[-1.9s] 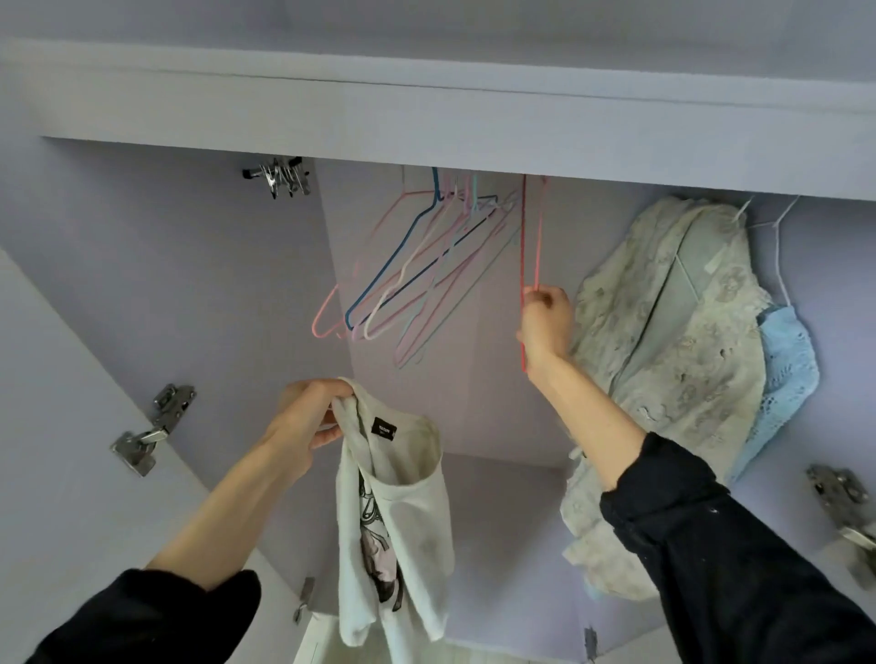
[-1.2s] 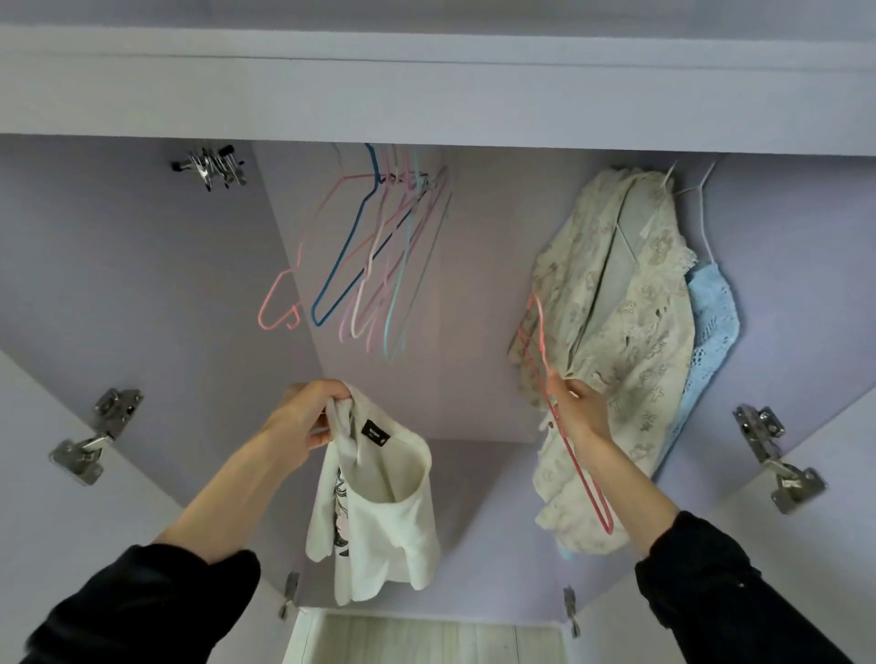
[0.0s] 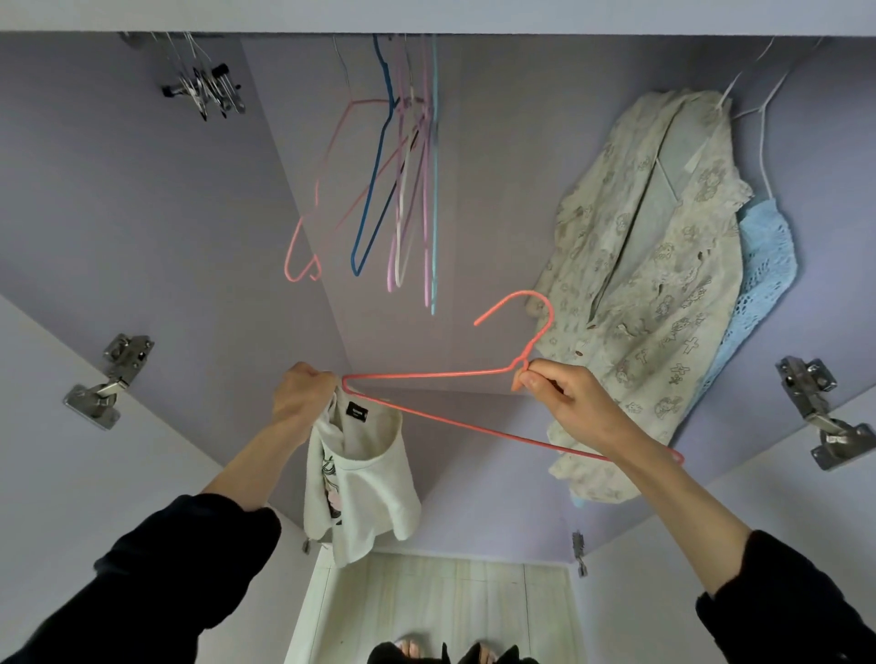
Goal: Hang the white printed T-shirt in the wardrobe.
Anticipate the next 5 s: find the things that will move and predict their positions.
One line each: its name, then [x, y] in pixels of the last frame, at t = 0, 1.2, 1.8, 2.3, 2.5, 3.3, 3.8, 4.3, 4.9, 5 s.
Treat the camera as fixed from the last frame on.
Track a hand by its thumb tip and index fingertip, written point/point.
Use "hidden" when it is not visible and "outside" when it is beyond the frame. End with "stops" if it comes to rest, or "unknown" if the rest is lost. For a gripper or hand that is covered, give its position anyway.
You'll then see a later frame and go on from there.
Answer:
white printed T-shirt: [361, 486] [429, 450] [405, 435] [448, 445] [458, 451] [452, 430] [472, 443] [540, 491] [583, 391] [577, 370]
coral pink hanger: [513, 390] [464, 349] [383, 332] [444, 328] [450, 327] [464, 319] [488, 332] [604, 344] [645, 227] [649, 200]
left hand: [325, 381]/[324, 385] [430, 319]/[426, 318] [337, 327]/[346, 318] [404, 322]/[411, 320] [413, 318]/[417, 315] [386, 308]/[388, 317] [406, 337]/[421, 328] [485, 333]/[504, 323] [463, 126]/outside [461, 124]/outside
right hand: [523, 374]/[515, 395] [483, 396]/[478, 390] [553, 365]/[548, 361] [454, 330]/[457, 316] [436, 315]/[451, 332] [458, 314]/[468, 326] [491, 328]/[492, 329] [602, 328]/[601, 330] [625, 238]/[625, 219] [630, 217]/[632, 192]

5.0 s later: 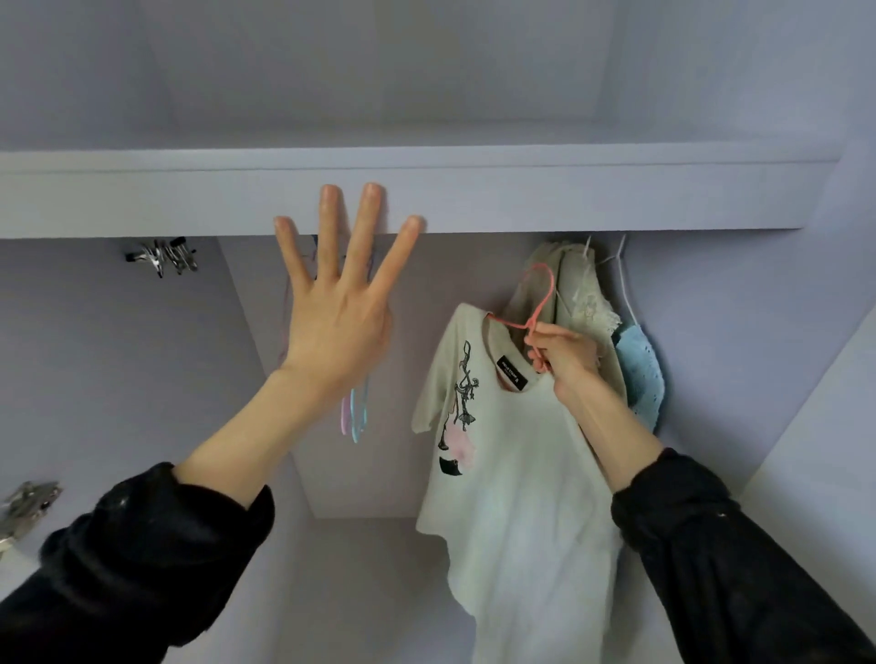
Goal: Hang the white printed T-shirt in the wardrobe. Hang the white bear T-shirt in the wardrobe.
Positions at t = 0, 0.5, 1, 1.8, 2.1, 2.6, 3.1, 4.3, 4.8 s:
white printed T-shirt: [517, 486] [520, 422] [528, 435] [539, 439] [535, 469] [535, 469] hidden hidden hidden
coral pink hanger: [528, 331] [541, 277] [547, 267] [555, 261] [552, 265] hidden hidden hidden hidden
left hand: [349, 287]/[400, 204] [349, 282]/[402, 205] [350, 285]/[404, 204] [353, 294]/[401, 207] [359, 376]/[389, 297] outside unknown
right hand: [525, 343]/[524, 323] [539, 275]/[539, 261] [544, 262]/[546, 247] [551, 296]/[543, 279] [485, 360]/[478, 332] outside unknown

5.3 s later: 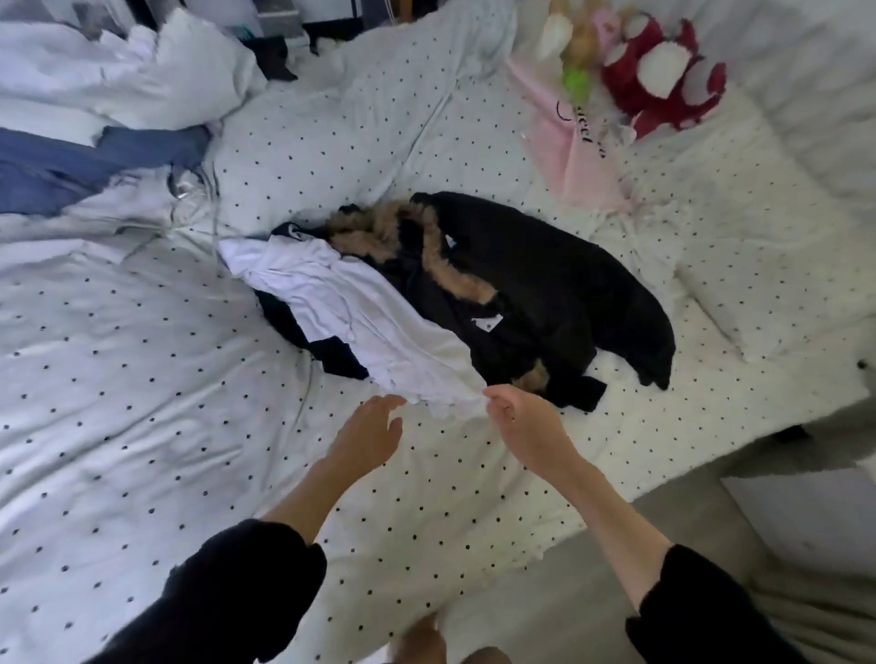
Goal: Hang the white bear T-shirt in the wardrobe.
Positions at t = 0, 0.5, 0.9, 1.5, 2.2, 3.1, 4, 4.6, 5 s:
white bear T-shirt: [363, 322] [363, 322] [379, 330] [391, 372] [388, 376] [418, 383] [450, 363] hidden hidden
left hand: [398, 416]/[401, 395] [394, 359]/[379, 359] [362, 374]/[358, 375] [342, 402]/[318, 401] [389, 379]/[396, 384] [398, 345]/[403, 332] [330, 258]/[337, 253] unknown
right hand: [491, 400]/[480, 387] [430, 344]/[437, 347] [471, 331]/[467, 339] [431, 337]/[438, 325] [374, 336]/[372, 344] [374, 314]/[391, 327] [448, 187]/[424, 203] unknown

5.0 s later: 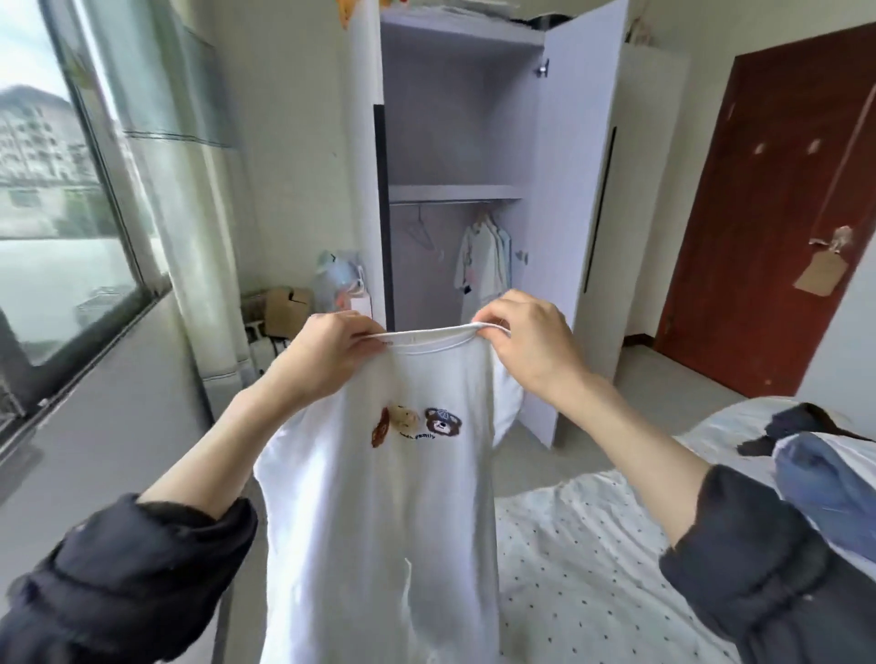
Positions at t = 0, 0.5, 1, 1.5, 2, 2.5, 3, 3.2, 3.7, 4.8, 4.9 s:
white bear T-shirt: [390, 493] [347, 393] [398, 330] [426, 310] [461, 301] [465, 288] [450, 279] [448, 276] [447, 269] [438, 270] [440, 271]
left hand: [377, 340]/[379, 337] [338, 320]/[340, 320] [389, 296]/[389, 298] [427, 292]/[431, 293] [462, 276]/[464, 278] [441, 278]/[442, 281] [421, 267]/[421, 269] [415, 265]/[416, 264] [423, 249]/[424, 245] stops
right hand: [480, 324]/[472, 322] [400, 310]/[396, 311] [426, 284]/[422, 285] [460, 287]/[456, 284] [479, 282]/[484, 283] [474, 260]/[483, 263] [478, 259]/[475, 262] [471, 255]/[467, 258] [454, 253]/[452, 256] [454, 239]/[448, 234] [458, 243]/[454, 240]

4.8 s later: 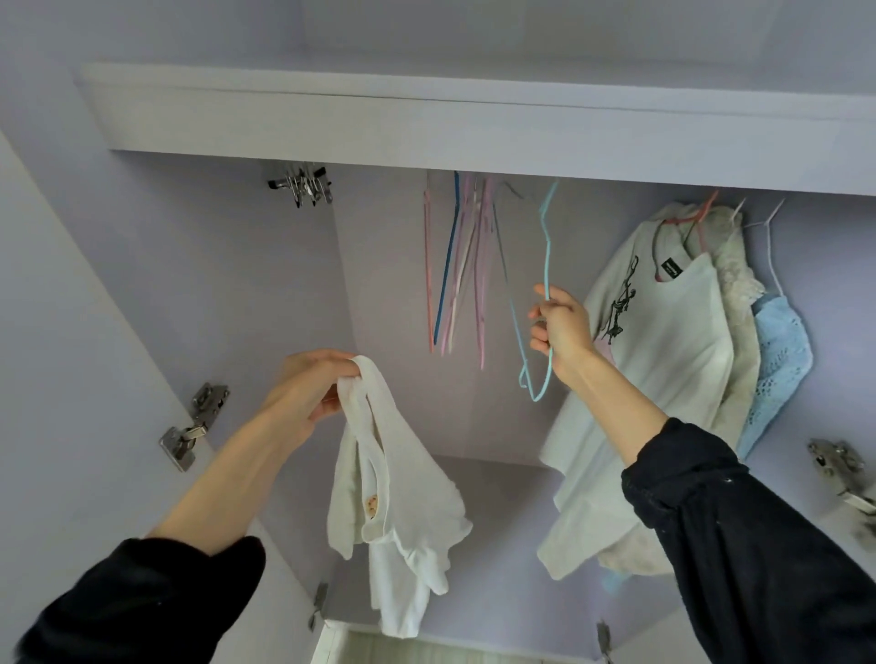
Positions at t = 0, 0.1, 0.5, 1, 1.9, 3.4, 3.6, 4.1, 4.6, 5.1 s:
white bear T-shirt: [393, 500] [405, 500] [415, 527] [397, 561] [404, 505] [425, 515] [436, 510] [447, 519] [459, 515] [469, 528]
light blue hanger: [537, 294] [551, 310] [582, 427] [574, 468] [485, 452] [382, 377] [375, 371] [425, 412] [463, 393] [502, 390]
left hand: [355, 375]/[364, 364] [366, 383]/[374, 373] [409, 405]/[416, 403] [366, 430]/[367, 429] [449, 398]/[453, 401] [355, 377]/[358, 381] [347, 376]/[350, 380] [390, 401]/[391, 401] [429, 380]/[436, 381] [366, 376]/[374, 378]
right hand: [549, 317]/[534, 292] [561, 335]/[550, 322] [556, 362]/[564, 378] [573, 417]/[575, 451] [483, 401]/[500, 434] [575, 464]/[568, 452] [579, 448]/[584, 453] [516, 423]/[560, 431] [464, 392]/[467, 390] [508, 375]/[514, 387]

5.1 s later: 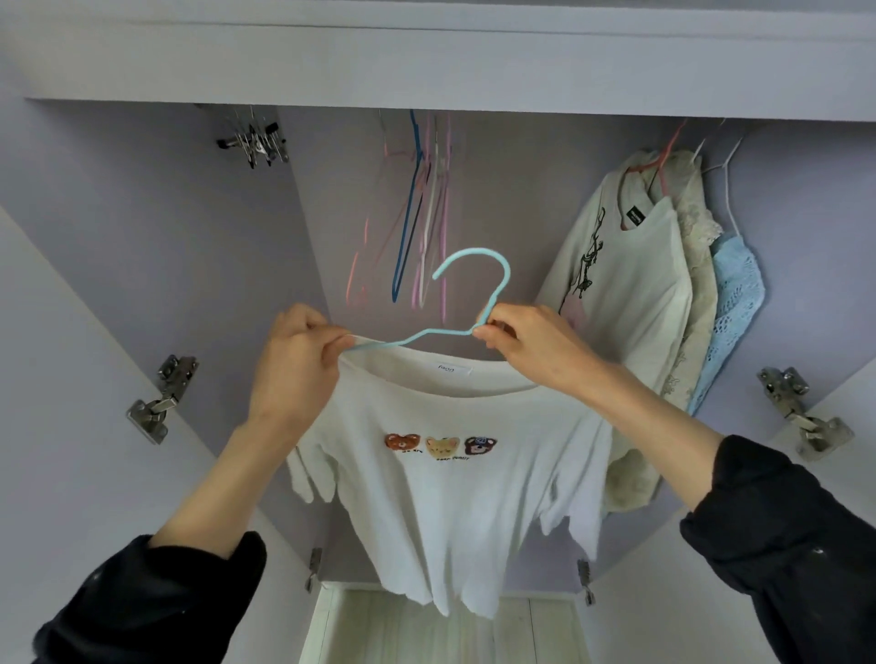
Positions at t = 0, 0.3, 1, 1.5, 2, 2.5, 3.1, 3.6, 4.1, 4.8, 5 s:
white bear T-shirt: [445, 472] [466, 464] [500, 467] [533, 509] [599, 481] [593, 365] [592, 331] [624, 341] [659, 361] hidden hidden
light blue hanger: [472, 342] [479, 336] [508, 346] [561, 393] [631, 327] [655, 220] [650, 193] [700, 195] [738, 197] hidden hidden
left hand: [335, 335]/[344, 337] [391, 343]/[392, 336] [413, 359]/[420, 348] [460, 390]/[466, 394] [515, 266]/[552, 225] [468, 199]/[539, 100] [472, 197]/[547, 97] [464, 204]/[540, 103] [436, 373]/[450, 312] unknown
right hand: [476, 325]/[483, 337] [478, 315]/[486, 334] [502, 330]/[501, 335] [585, 397]/[569, 404] [625, 363]/[596, 336] [627, 244]/[616, 222] [634, 207]/[631, 188] [684, 233]/[684, 218] [557, 326]/[538, 310] unknown

